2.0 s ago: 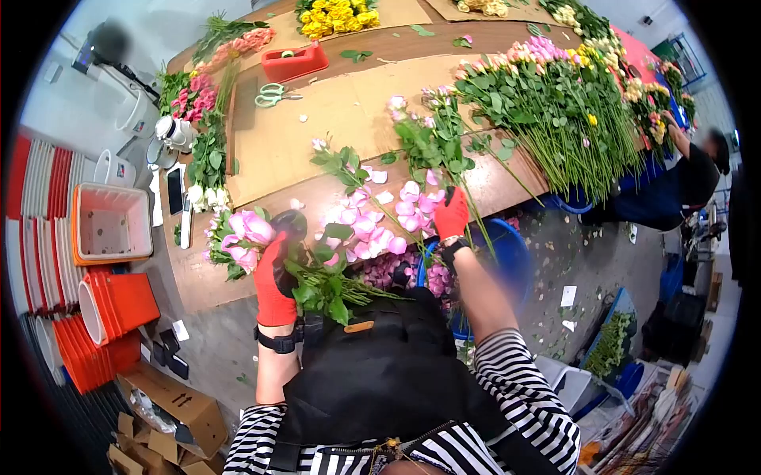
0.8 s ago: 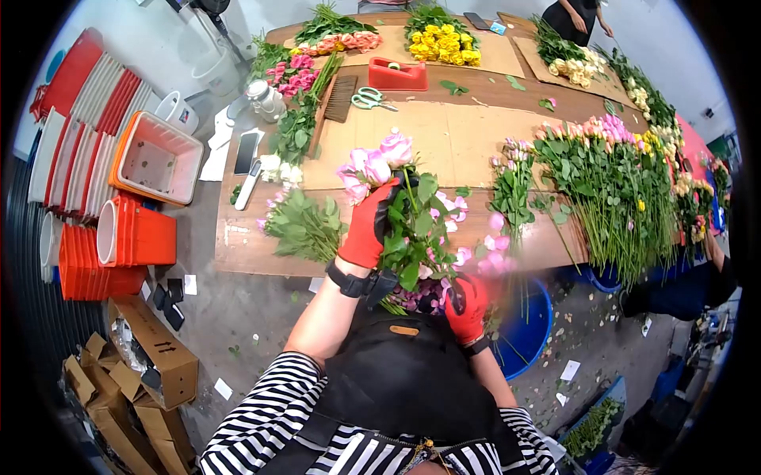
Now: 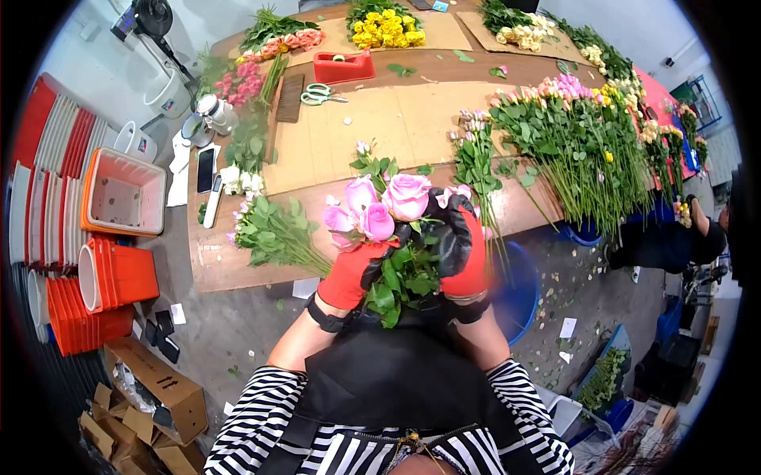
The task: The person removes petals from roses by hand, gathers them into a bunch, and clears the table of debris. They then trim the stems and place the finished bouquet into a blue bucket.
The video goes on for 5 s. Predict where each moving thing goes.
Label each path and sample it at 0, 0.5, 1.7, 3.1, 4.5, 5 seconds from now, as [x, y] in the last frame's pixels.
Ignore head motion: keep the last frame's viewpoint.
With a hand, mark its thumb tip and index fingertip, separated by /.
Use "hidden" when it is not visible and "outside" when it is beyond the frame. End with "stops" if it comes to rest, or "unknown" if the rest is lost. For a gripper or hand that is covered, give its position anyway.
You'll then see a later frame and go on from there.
right hand: [453, 210]/[445, 197] [425, 223]/[434, 206] [437, 235]/[453, 205] [464, 256]/[448, 232] [428, 232]/[439, 212] [501, 243]/[466, 244]

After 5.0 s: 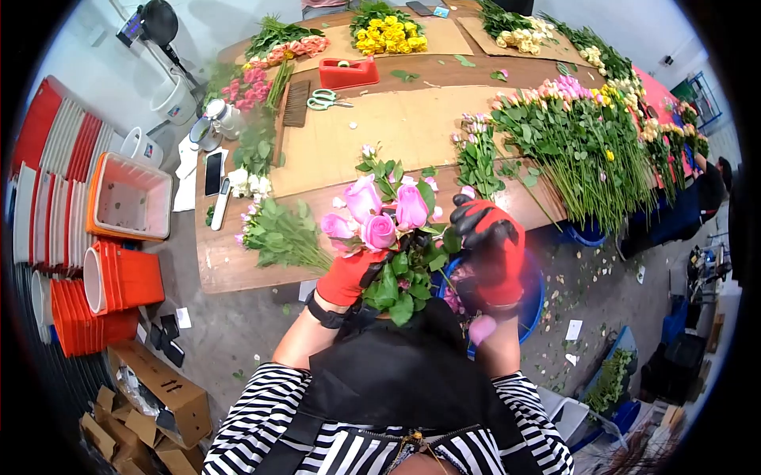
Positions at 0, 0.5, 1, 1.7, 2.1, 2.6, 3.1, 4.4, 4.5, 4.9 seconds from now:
bunch of pink roses: [386, 235] [368, 205] [489, 172] [599, 126] hidden hidden hidden hidden hidden hidden
pink rose with leafy stem: [383, 171] [383, 171] [383, 171] [383, 171] [383, 171] [395, 191] [423, 226] [430, 224] [429, 221] [423, 217]
left hand: [386, 248]/[393, 230] [330, 172]/[346, 148] [419, 189]/[429, 172] [399, 226]/[404, 217] [387, 238]/[388, 228] [379, 213]/[375, 193] [408, 243]/[407, 210] [430, 242]/[413, 217] [427, 241]/[412, 218] [424, 239]/[430, 222]
right hand: [503, 230]/[469, 234] [427, 290]/[437, 229] [513, 270]/[521, 250] [602, 156]/[616, 150] [442, 224]/[446, 204] [457, 250]/[457, 241] [469, 242]/[475, 209] [440, 226]/[455, 208] [441, 228]/[454, 214] [479, 243]/[478, 212]

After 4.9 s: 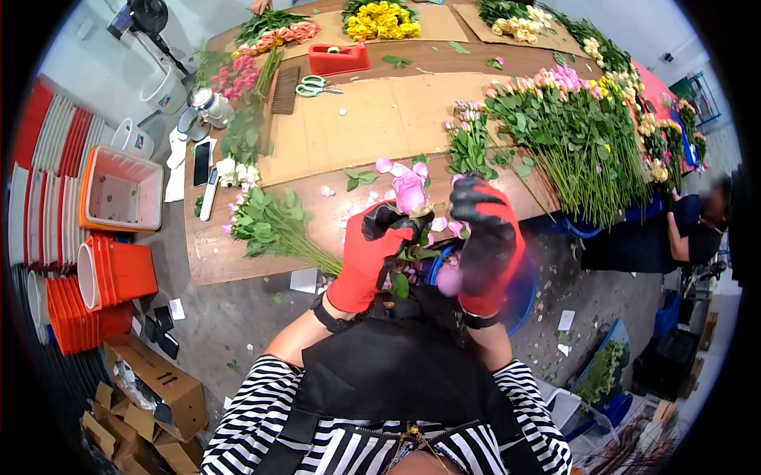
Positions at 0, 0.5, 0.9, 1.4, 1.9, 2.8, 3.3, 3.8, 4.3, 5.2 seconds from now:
left hand: [409, 233]/[415, 215] [419, 236]/[415, 212] [398, 231]/[396, 204] [400, 236]/[403, 204] [400, 229]/[399, 195] [397, 223]/[396, 205] [414, 234]/[415, 231] [405, 221]/[416, 212] [412, 229]/[398, 209] [407, 220]/[401, 217]
right hand: [465, 239]/[465, 207] [454, 211]/[447, 193] [490, 202]/[472, 188] [452, 205]/[438, 197] [438, 216]/[440, 190] [430, 226]/[436, 201] [440, 235]/[445, 215] [488, 226]/[475, 218] [444, 220]/[457, 202] [432, 238]/[437, 227]

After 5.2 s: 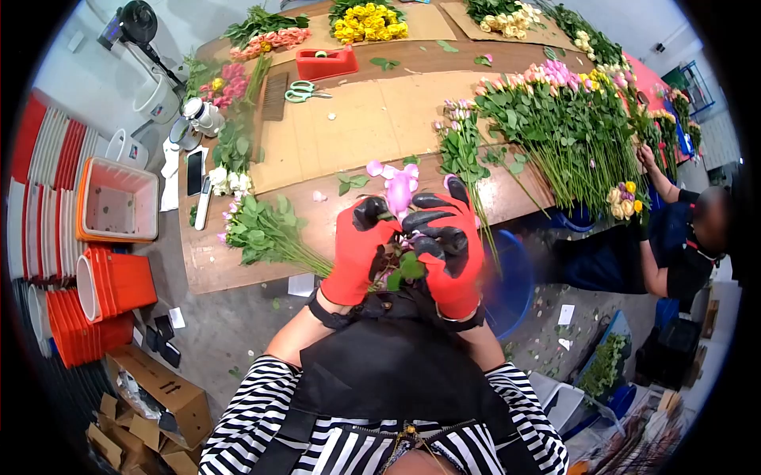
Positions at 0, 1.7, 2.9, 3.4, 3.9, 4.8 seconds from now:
pink rose with leafy stem: [400, 207] [350, 199] [319, 210] [328, 207] [317, 217] [352, 240]
pink rose with leafy stem: hidden hidden [420, 186] [419, 187] [421, 190] [389, 207]
left hand: [394, 225]/[388, 222] [351, 225]/[349, 198] [350, 207]/[345, 197] [351, 195]/[352, 185] [340, 204]/[343, 198] [374, 240]/[367, 209]
right hand: [418, 243]/[422, 232] [468, 217]/[461, 207] [448, 221]/[455, 209] [432, 230]/[445, 217] [451, 213]/[456, 205] [430, 225]/[431, 194]

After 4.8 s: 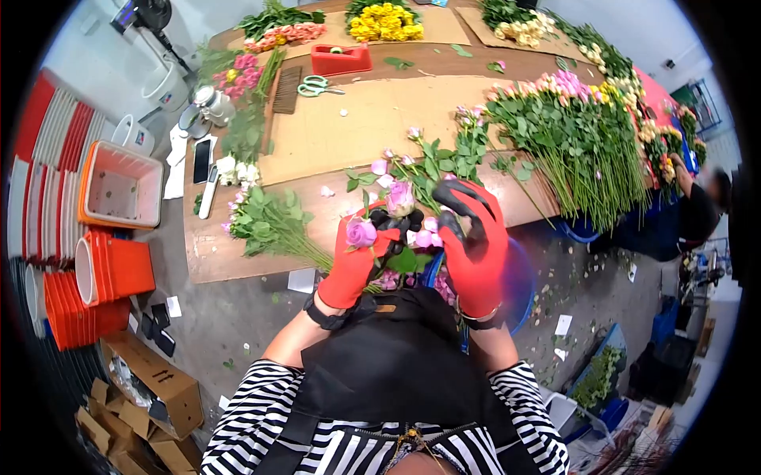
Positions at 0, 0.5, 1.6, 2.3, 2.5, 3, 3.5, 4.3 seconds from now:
pink rose with leafy stem: [363, 235] [364, 246] [377, 244] [356, 218] [362, 226] [367, 228] [364, 234] [370, 246]
pink rose with leafy stem: [402, 204] [413, 219] [422, 223] [394, 194] [401, 201] [402, 203] [403, 208] [405, 218]
left hand: [386, 236]/[380, 205] [397, 255]/[399, 221] [413, 254]/[405, 220] [392, 209]/[401, 208] [389, 225]/[393, 213] [394, 225]/[393, 215] [387, 230]/[386, 210] [393, 241]/[389, 214]
right hand: [445, 223]/[448, 192] [435, 218]/[430, 203] [434, 231]/[447, 207] [483, 217]/[465, 215] [450, 219]/[461, 187] [421, 225]/[430, 211] [436, 216]/[442, 198] [418, 235]/[430, 215]

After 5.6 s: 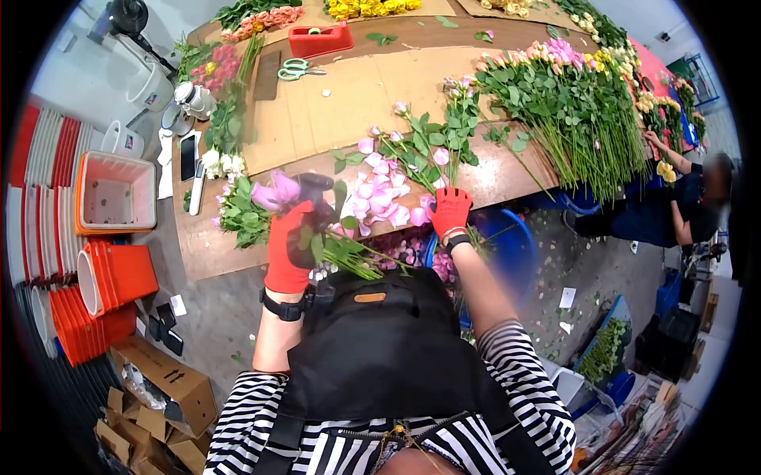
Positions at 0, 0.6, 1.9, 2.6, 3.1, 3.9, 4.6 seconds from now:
pink rose with leafy stem: [285, 208] [295, 188] [324, 190] [307, 203] [331, 209] [343, 226] [346, 224]
pink rose with leafy stem: [297, 199] [305, 172] [336, 175] [317, 185] [353, 192] [365, 209] [368, 204]
pink rose with leafy stem: [421, 137] [390, 118] [440, 141] [403, 157] [376, 177] [392, 195] [394, 190]
left hand: [305, 205]/[314, 189] [314, 165]/[325, 152] [347, 175]/[358, 163] [333, 188]/[338, 173] [372, 217]/[373, 204] [383, 236]/[383, 220] [386, 225]/[382, 206]
right hand: [432, 207]/[441, 194] [446, 193]/[451, 181] [493, 262]/[503, 252] [435, 211]/[436, 197] [440, 227]/[445, 201] [445, 198]/[432, 187] [427, 208]/[426, 193]

